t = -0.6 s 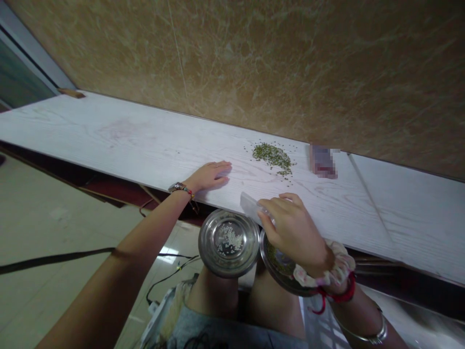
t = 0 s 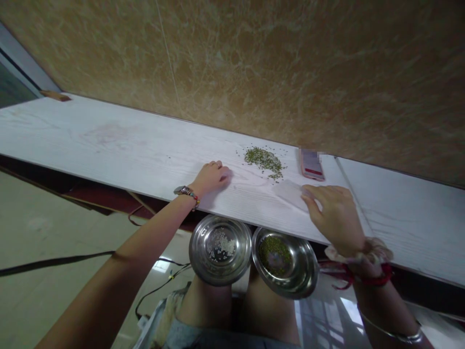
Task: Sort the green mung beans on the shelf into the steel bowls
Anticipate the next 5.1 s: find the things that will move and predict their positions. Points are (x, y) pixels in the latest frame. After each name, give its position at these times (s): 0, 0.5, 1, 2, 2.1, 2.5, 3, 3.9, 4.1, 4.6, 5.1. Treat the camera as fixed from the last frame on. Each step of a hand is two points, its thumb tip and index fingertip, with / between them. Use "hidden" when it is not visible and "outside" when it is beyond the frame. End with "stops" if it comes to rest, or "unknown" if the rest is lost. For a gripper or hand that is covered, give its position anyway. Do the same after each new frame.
translucent plastic scraper: (292, 194) (302, 190) (300, 194) (304, 196) (302, 193) (298, 193) (294, 191) (299, 212) (298, 222) (302, 224) (302, 186)
left hand: (226, 178)/(226, 175) (250, 179)/(251, 177) (251, 178)/(252, 176) (250, 183)/(253, 180) (250, 183)/(253, 180) (250, 182)/(254, 179) (250, 182)/(254, 179) (253, 187)/(256, 185) stops
right hand: (303, 196)/(295, 191) (315, 197)/(304, 189) (316, 199)/(303, 192) (320, 197)/(311, 196) (318, 196)/(310, 194) (312, 194)/(305, 192) (307, 192)/(301, 191) (317, 212)/(307, 213) (318, 225)/(308, 224) (325, 228)/(315, 228) (314, 188)/(307, 186)

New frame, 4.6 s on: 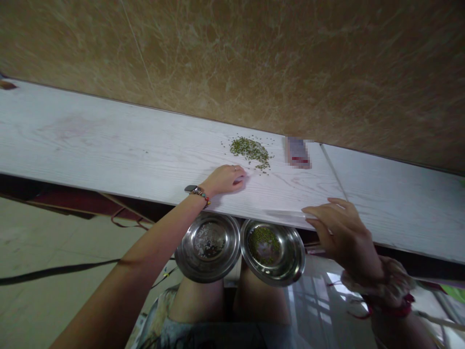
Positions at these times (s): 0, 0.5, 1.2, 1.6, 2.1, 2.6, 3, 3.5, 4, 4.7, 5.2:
translucent plastic scraper: (287, 214) (287, 175) (283, 176) (282, 175) (278, 182) (283, 187) (260, 192) (213, 219) (269, 193) (279, 197) (291, 181)
left hand: (242, 182)/(244, 182) (240, 180)/(243, 180) (240, 179)/(242, 179) (239, 179)/(241, 179) (239, 179)/(242, 179) (234, 184)/(239, 183) (203, 186)/(210, 180) (199, 185)/(206, 179) (200, 183)/(206, 178) (227, 175)/(231, 176) (233, 176)/(235, 177)
right hand: (309, 217)/(300, 216) (299, 176)/(293, 174) (294, 178)/(288, 175) (293, 176)/(287, 174) (290, 183)/(283, 181) (295, 189)/(288, 186) (271, 195)/(265, 194) (229, 221)/(220, 220) (283, 199)/(277, 193) (294, 209)/(288, 204) (306, 183)/(300, 179)

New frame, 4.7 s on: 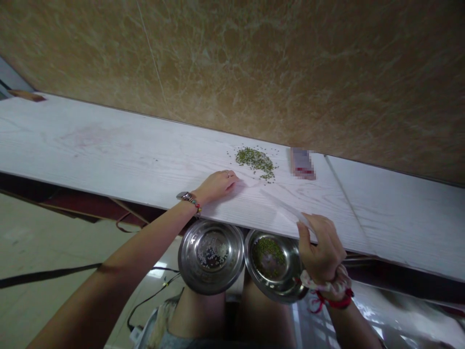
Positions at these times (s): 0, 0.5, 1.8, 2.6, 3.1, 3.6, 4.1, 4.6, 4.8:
translucent plastic scraper: (285, 208) (296, 193) (292, 182) (287, 184) (282, 189) (279, 189) (278, 196) (282, 221) (283, 235)
left hand: (233, 184)/(236, 185) (239, 185)/(241, 186) (236, 184)/(241, 184) (235, 184)/(240, 184) (235, 183)/(240, 185) (236, 183)/(240, 185) (238, 188)/(240, 187) (245, 200)/(245, 196) (245, 201)/(246, 197)
right hand: (300, 222)/(294, 216) (311, 195)/(305, 190) (303, 183)/(296, 180) (297, 185)/(290, 183) (295, 189)/(288, 187) (291, 190)/(284, 189) (292, 194)/(283, 194) (300, 226)/(292, 226) (304, 244)/(296, 245)

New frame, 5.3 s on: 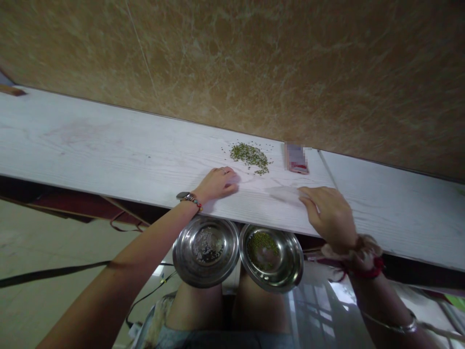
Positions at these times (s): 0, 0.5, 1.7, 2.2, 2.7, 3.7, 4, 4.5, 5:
translucent plastic scraper: (287, 195) (281, 174) (274, 183) (275, 184) (275, 184) (278, 185) (279, 186) stops
right hand: (301, 197)/(293, 194) (291, 174)/(285, 172) (292, 187)/(282, 187) (292, 185)/(281, 186) (290, 184)/(280, 186) (293, 187)/(284, 189) (295, 189)/(285, 191) (295, 191)/(285, 192) (297, 194)/(286, 195)

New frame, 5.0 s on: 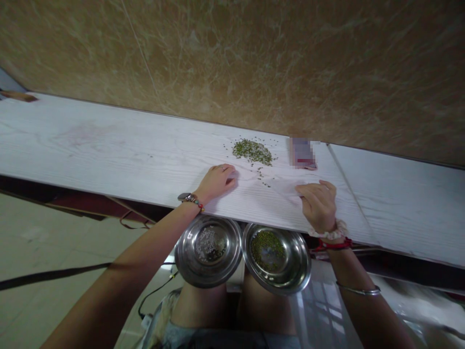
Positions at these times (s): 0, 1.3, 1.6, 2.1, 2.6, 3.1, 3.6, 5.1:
translucent plastic scraper: (286, 187) (291, 191) (295, 192) (299, 192) (293, 194) (292, 195) (290, 200) (287, 195)
left hand: (233, 179)/(236, 174) (237, 188)/(243, 180) stops
right hand: (303, 192)/(292, 193) (310, 195)/(297, 193) (313, 198)/(302, 196) (318, 195)/(308, 193) (310, 196)/(304, 195) (309, 198)/(301, 196) (310, 203)/(299, 202) (304, 198)/(295, 197)

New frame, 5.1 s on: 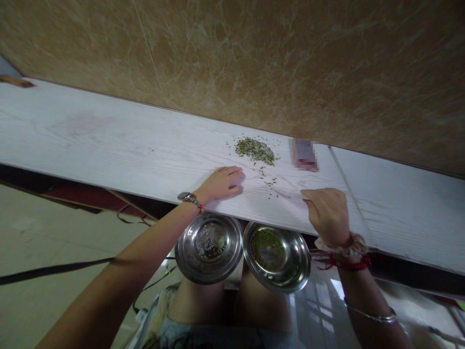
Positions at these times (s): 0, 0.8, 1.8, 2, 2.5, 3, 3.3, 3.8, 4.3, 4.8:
translucent plastic scraper: (289, 194) (288, 208) (279, 215) (278, 220) (296, 199) (292, 188) (289, 188) (288, 185) (280, 186) (277, 190)
right hand: (306, 198)/(297, 196) (311, 207)/(301, 209) (294, 220)/(287, 221) (295, 227)/(289, 234) (311, 205)/(303, 201) (305, 193)/(298, 190) (303, 193)/(296, 190) (301, 189)/(295, 186) (293, 189)/(286, 186) (290, 191)/(283, 189)

